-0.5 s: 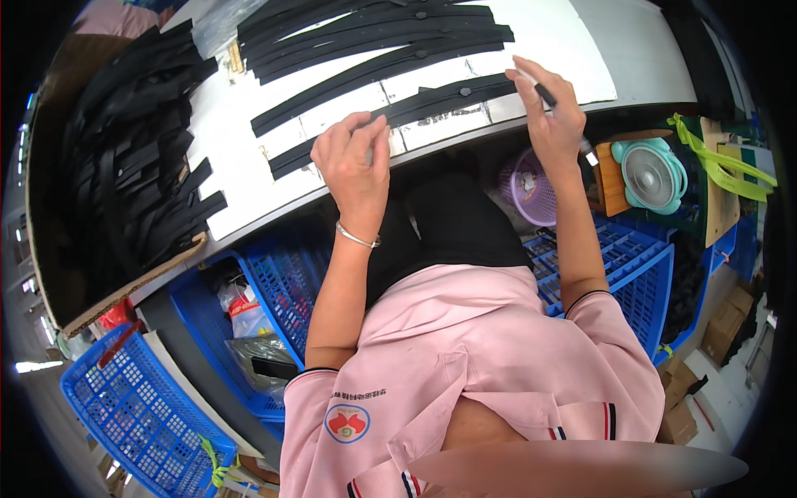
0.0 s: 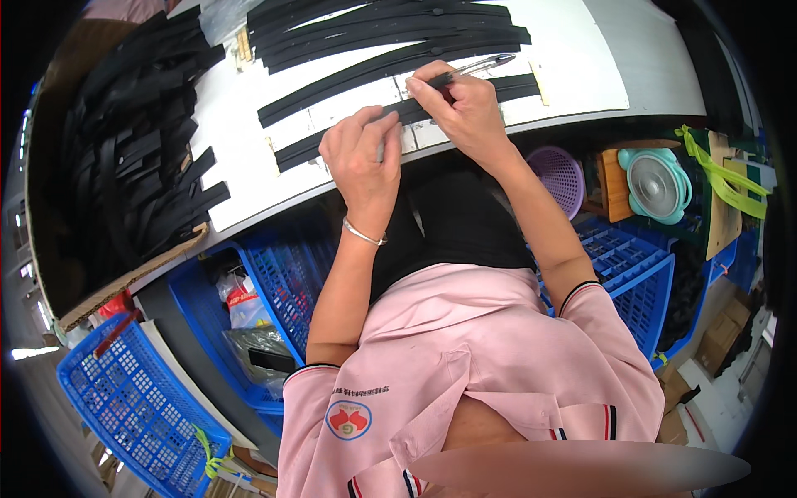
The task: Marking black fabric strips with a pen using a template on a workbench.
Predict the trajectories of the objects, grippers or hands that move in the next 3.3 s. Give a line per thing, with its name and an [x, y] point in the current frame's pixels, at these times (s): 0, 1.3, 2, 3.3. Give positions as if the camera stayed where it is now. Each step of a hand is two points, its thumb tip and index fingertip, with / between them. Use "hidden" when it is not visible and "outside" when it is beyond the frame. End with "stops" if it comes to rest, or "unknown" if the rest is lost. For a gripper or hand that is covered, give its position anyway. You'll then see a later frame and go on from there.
pen with black grip: [468, 70] [544, 145] [598, 132] [532, 70]
left hand: [394, 128]/[393, 119] [323, 172]/[306, 147] [367, 144]/[353, 119] [479, 95]/[479, 86]
right hand: [413, 87]/[414, 91] [532, 101]/[530, 81] [556, 85]/[554, 70] [494, 77]/[498, 85]

